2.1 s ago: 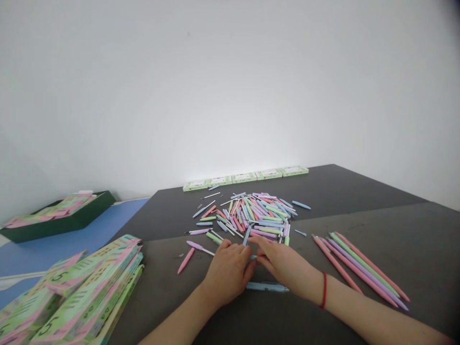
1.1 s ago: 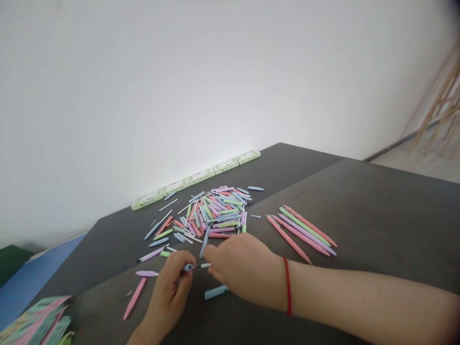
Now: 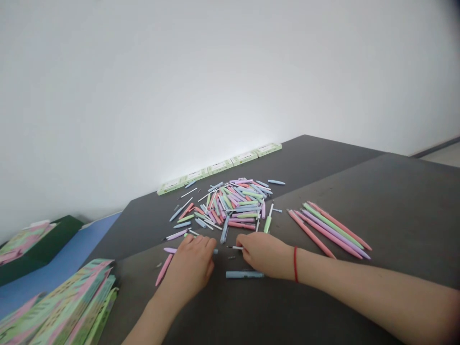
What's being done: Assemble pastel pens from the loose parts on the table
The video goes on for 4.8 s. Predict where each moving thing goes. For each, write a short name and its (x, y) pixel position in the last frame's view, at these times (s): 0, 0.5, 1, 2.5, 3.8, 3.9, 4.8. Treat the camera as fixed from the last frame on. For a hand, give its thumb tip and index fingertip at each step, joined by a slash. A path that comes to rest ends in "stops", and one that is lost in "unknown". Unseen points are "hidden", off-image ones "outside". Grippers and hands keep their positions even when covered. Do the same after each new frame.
light blue pen barrel: (245, 275) (245, 275) (245, 275) (245, 275) (239, 273) (239, 270) (226, 226)
white ink refill: (238, 248) (239, 239) (236, 243) (232, 247) (221, 235) (221, 236) (217, 230)
left hand: (208, 257)/(215, 255) (217, 251)/(221, 251) (217, 251)/(220, 252) (224, 253)/(228, 254) (211, 242)/(214, 248) (211, 242)/(214, 249) (211, 237)/(213, 241)
right hand: (244, 252)/(242, 250) (246, 237)/(248, 244) (244, 239)/(247, 245) (239, 246)/(239, 251) (247, 275)/(244, 266) (249, 267)/(245, 263) (233, 225)/(232, 227)

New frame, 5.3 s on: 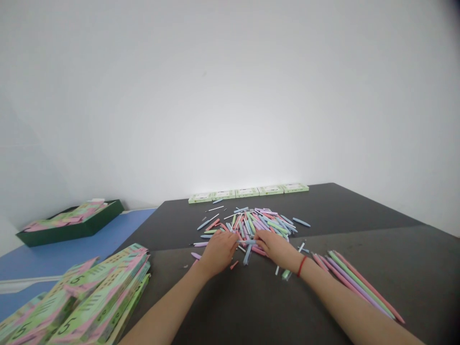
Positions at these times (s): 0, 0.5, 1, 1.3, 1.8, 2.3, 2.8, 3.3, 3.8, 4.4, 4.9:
light blue pen barrel: (252, 242) (254, 249) (271, 230) (277, 238) (274, 238) (259, 241) (254, 241) (252, 246) (251, 255) (252, 260) (251, 260)
white ink refill: (241, 246) (243, 249) (244, 235) (251, 238) (251, 244) (243, 242) hidden hidden hidden hidden hidden
left hand: (238, 244)/(238, 247) (240, 253)/(241, 254) (235, 237)/(231, 241) (236, 244)/(233, 248) (238, 249)/(237, 250) (240, 244)/(238, 248) (235, 249)/(244, 249) (237, 252)/(245, 248) (239, 259)/(246, 258) (241, 263)/(247, 261) (238, 263)/(244, 263)
right hand: (257, 243)/(256, 246) (258, 249)/(257, 253) (270, 233)/(264, 232) (276, 241)/(268, 238) (273, 242)/(266, 238) (261, 246)/(254, 245) (253, 244)/(251, 245) (253, 248)/(253, 251) (253, 256)/(256, 260) (254, 261)/(255, 264) (253, 263)/(254, 263)

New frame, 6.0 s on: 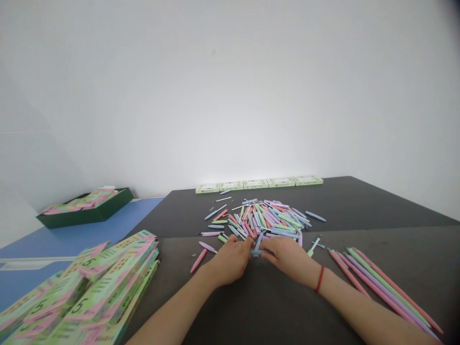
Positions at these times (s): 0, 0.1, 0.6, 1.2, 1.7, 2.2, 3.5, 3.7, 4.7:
light blue pen barrel: (259, 253) (259, 253) (260, 254) (261, 261) (250, 257) (252, 246) (263, 243) (266, 246) (262, 251)
light blue pen tip section: hidden hidden hidden (244, 262) (232, 221) (235, 223) (232, 235) (235, 240) (239, 235)
left hand: (247, 255)/(255, 254) (247, 255)/(254, 255) (250, 258)/(254, 257) (247, 263)/(246, 269) (239, 234)/(245, 239) (243, 237)/(246, 236) (246, 238)/(248, 237) (252, 241)/(255, 237) (258, 244)/(260, 246)
right hand: (263, 254)/(263, 255) (263, 254)/(263, 255) (262, 257)/(263, 257) (257, 264)/(256, 254) (248, 265)/(250, 256) (259, 257)/(252, 251) (268, 248)/(260, 244) (266, 247)/(261, 246) (265, 254)/(263, 254)

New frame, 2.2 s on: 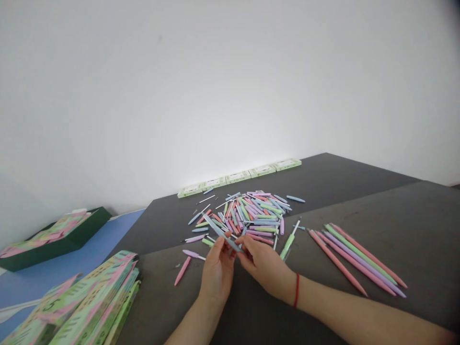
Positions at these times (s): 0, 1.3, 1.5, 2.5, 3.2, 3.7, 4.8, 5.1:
light blue pen barrel: (234, 245) (245, 239) (247, 242) (244, 247) (240, 244) (243, 246) (247, 257) hidden
light blue pen tip section: (213, 225) (212, 239) (215, 243) (219, 237) (223, 237) (233, 244) (238, 257) (228, 246)
left hand: (223, 238)/(227, 236) (226, 239)/(229, 237) (232, 241)/(235, 236) (239, 243)/(243, 243) (245, 245)/(246, 260) (238, 252)/(239, 247) (242, 260)/(246, 258) (230, 249)/(233, 247)
right hand: (241, 255)/(234, 250) (251, 243)/(243, 240) (247, 244)/(242, 243) (248, 250)/(246, 251) (248, 249)/(236, 241) (249, 246)/(242, 246) (251, 261)/(252, 260) (255, 252)/(254, 253)

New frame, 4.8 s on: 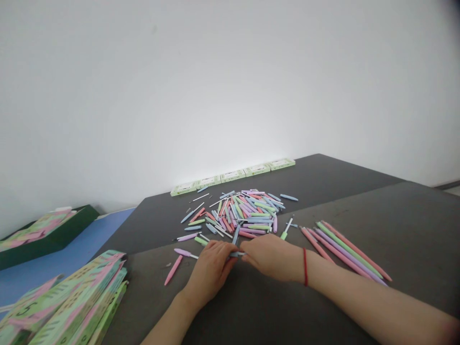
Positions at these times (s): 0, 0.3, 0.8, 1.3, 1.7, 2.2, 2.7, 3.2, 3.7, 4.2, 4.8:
light blue pen barrel: (240, 255) hidden hidden hidden hidden hidden hidden hidden (256, 263) stops
light blue pen tip section: (231, 255) (221, 244) (214, 243) (217, 245) (217, 245) (218, 247) (214, 238) (214, 239) (229, 249) (241, 261) (242, 263)
white ink refill: hidden (235, 245) (236, 237) (238, 235) (236, 238) (233, 242) (233, 241) (236, 244) (224, 235) (226, 237) (229, 238)
left hand: (235, 258)/(239, 256) (223, 247)/(226, 245) (217, 246)/(219, 240) (219, 248)/(220, 242) (220, 248)/(221, 242) (220, 248)/(222, 243) (218, 238)/(215, 234) (212, 226)/(210, 224) (231, 252)/(234, 246) (240, 264)/(248, 257) (239, 266)/(249, 260)
right hand: (244, 259)/(245, 258) (248, 250)/(248, 251) (249, 245)/(248, 247) (249, 240)/(249, 242) (246, 241)/(248, 243) (245, 245)/(247, 248) (249, 246)/(250, 248) (248, 250)/(250, 251) (237, 252)/(232, 261) (238, 253)/(238, 263) (238, 253)/(239, 260)

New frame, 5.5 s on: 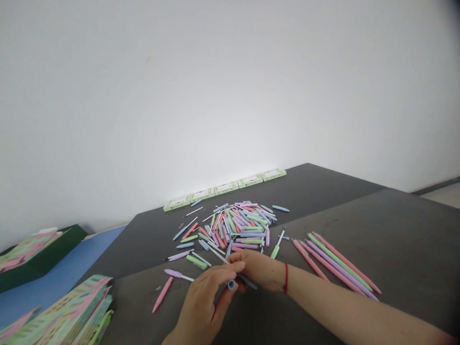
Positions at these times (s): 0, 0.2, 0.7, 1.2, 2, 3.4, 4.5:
light blue pen barrel: (247, 281) (248, 281) hidden hidden (230, 262) (239, 263) (236, 270)
light blue pen tip section: (231, 285) (232, 284) (205, 250) (219, 264) hidden (224, 269) (228, 273)
white ink refill: (219, 256) (220, 256) (230, 244) (229, 261) hidden hidden hidden
left hand: (230, 288)/(239, 280) (230, 287)/(238, 279) (208, 251)/(212, 246) (219, 267)/(225, 268) (234, 278)/(238, 277) (227, 273)/(228, 270) (230, 277)/(228, 279)
right hand: (229, 274)/(230, 280) (228, 272)/(230, 280) (238, 249)/(234, 246) (242, 257)/(239, 261) (240, 272)/(226, 257) (241, 266)/(243, 265) (237, 269)/(244, 276)

